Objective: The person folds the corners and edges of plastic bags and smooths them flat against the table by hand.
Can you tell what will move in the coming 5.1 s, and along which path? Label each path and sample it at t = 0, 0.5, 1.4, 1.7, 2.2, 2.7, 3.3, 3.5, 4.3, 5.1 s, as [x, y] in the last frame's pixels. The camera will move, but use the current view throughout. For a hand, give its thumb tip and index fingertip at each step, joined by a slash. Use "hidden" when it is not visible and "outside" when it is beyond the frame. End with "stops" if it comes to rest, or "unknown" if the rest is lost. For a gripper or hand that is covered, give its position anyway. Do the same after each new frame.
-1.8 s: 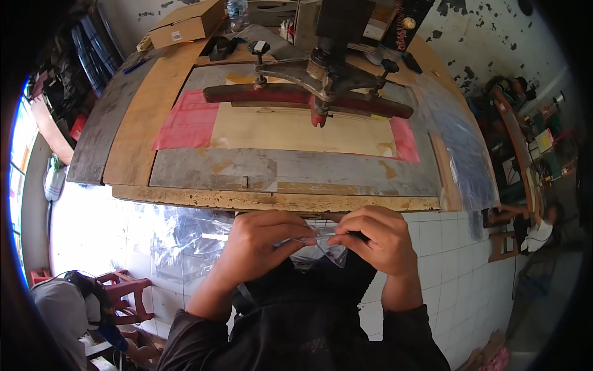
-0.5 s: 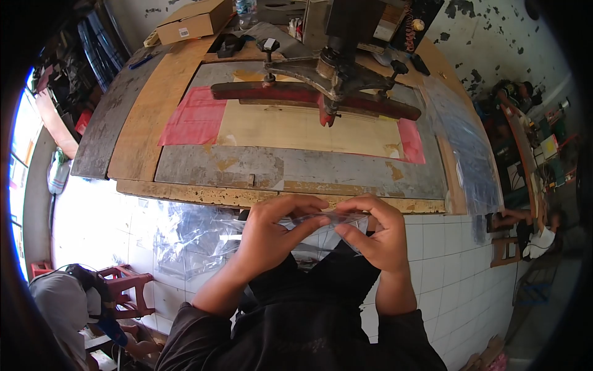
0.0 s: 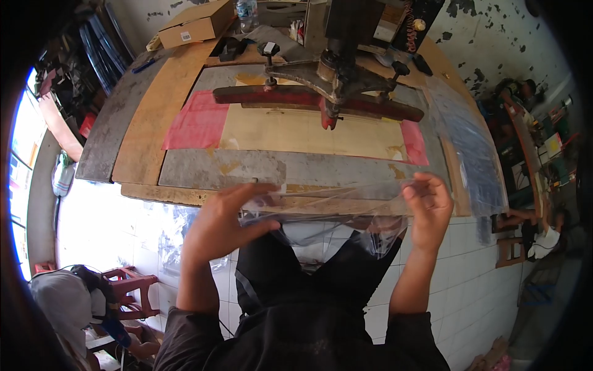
clear plastic bag: [338, 215] [334, 201] [329, 194] [329, 191] [332, 188] [332, 188] [331, 187] [335, 189] [341, 191] [343, 195]
left hand: [279, 225]/[276, 188] [277, 165]/[270, 152] [273, 172]/[287, 161] [290, 189]/[290, 163] [315, 196]/[319, 162] [325, 202]/[327, 164] [331, 201]/[329, 163] [332, 201]/[333, 162] [334, 201]/[334, 164] [313, 194]/[297, 154]
right hand: [403, 191]/[411, 174] [398, 166]/[402, 156] [386, 185]/[379, 171] [368, 193]/[372, 171] [345, 198]/[356, 167] [343, 199]/[346, 169] [340, 190]/[342, 162] [340, 190]/[345, 162] [356, 197]/[377, 168] [357, 196]/[378, 166]

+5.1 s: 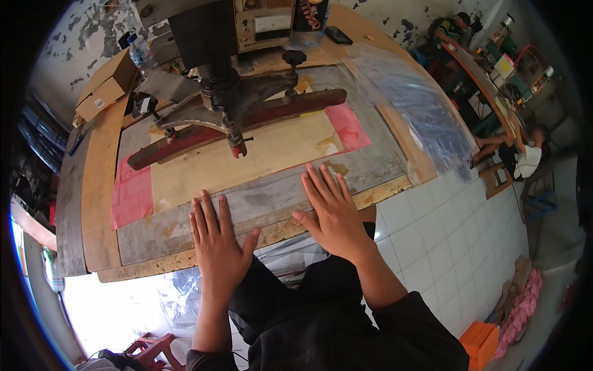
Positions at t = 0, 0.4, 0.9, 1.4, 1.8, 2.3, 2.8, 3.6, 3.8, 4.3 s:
clear plastic bag: [280, 220] [272, 219] [266, 218] [261, 220] [266, 217] [274, 219] stops
left hand: [251, 229]/[220, 196] [253, 228]/[219, 196] [282, 230]/[260, 197] [272, 232]/[253, 196] [272, 231]/[255, 195] [272, 232]/[262, 197] [275, 231]/[265, 197] [275, 233]/[256, 197] stops
right hand: [294, 215]/[308, 174] [281, 229]/[291, 183] [289, 219]/[289, 179] [278, 221]/[274, 186] [276, 219]/[272, 188] [276, 226]/[281, 183] [273, 224]/[272, 189] [265, 231]/[270, 189] [265, 230]/[270, 187] [268, 245]/[272, 195]

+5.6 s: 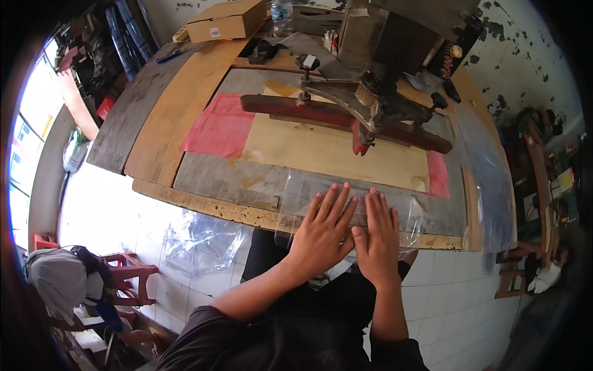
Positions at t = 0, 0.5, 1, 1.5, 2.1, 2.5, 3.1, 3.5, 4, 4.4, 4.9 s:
clear plastic bag: [350, 218] [346, 215] [346, 214] [352, 224] [351, 226] [351, 232] [372, 260] [371, 296] [348, 274] [344, 264] [347, 267]
left hand: [352, 234]/[351, 196] [354, 235]/[351, 198] [352, 235]/[351, 197] [322, 224]/[324, 192] [319, 229]/[323, 198] [317, 230]/[321, 198] [332, 265]/[331, 229] [371, 307]/[380, 274] [338, 253]/[339, 249] [304, 231]/[305, 224] [313, 241]/[311, 233]
right hand: [351, 227]/[368, 196] [357, 230]/[385, 197] [354, 226]/[372, 197] [384, 228]/[406, 200] [392, 227]/[416, 201] [414, 230]/[435, 213] [429, 279]/[445, 272] [391, 294]/[400, 284] [364, 284]/[374, 265] [385, 267]/[388, 264] [386, 268]/[392, 263]

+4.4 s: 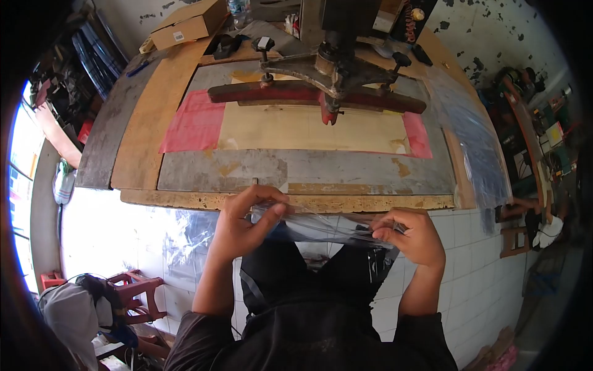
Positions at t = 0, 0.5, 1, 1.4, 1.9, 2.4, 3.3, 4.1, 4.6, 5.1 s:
clear plastic bag: [330, 234] [333, 236] [342, 220] [383, 247] [372, 304] [392, 322] [347, 202] [339, 201] stops
left hand: [282, 205]/[282, 198] [294, 214]/[291, 206] [281, 227]/[281, 215] [314, 328]/[354, 257] [336, 307]/[343, 276] [306, 314]/[312, 315] [287, 158]/[292, 166] [285, 162]/[288, 174] stops
right hand: [374, 232]/[377, 229] [375, 233]/[381, 227] [384, 255]/[403, 246] [356, 280]/[402, 231] [444, 338]/[447, 320] [453, 313]/[463, 290] [405, 154]/[404, 146] stops

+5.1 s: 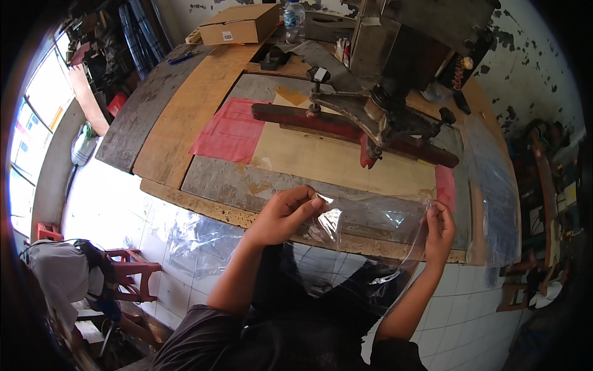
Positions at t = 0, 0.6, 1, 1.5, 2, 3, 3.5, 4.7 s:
left hand: [318, 201]/[319, 208] [318, 202]/[320, 208] [319, 202]/[318, 210] [318, 200]/[319, 209] [231, 238]/[238, 241] [251, 202]/[252, 196] [251, 205]/[251, 199] [252, 207]/[252, 199]

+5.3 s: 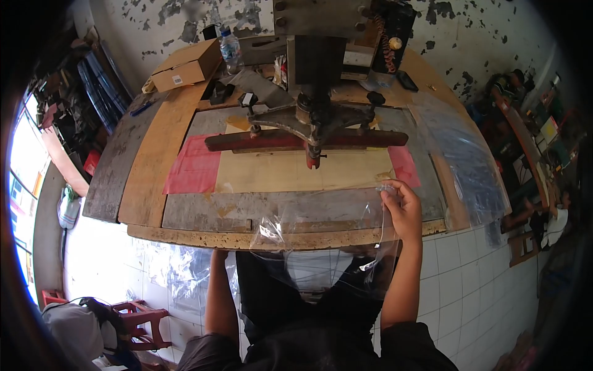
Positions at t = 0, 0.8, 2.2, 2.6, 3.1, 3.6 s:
clear plastic bag: [323, 237] [323, 238] [345, 261] [342, 273] [313, 290] [316, 295]
left hand: [232, 234]/[230, 227] [235, 237]/[232, 228] [280, 264]/[277, 261] [284, 279]/[291, 276] [321, 286]/[325, 277] [324, 286]/[320, 268]
right hand: [383, 193]/[383, 183] [383, 193]/[383, 184] [425, 231]/[433, 213] [428, 228]/[444, 214] [325, 293]/[333, 269] [332, 282]/[333, 271]

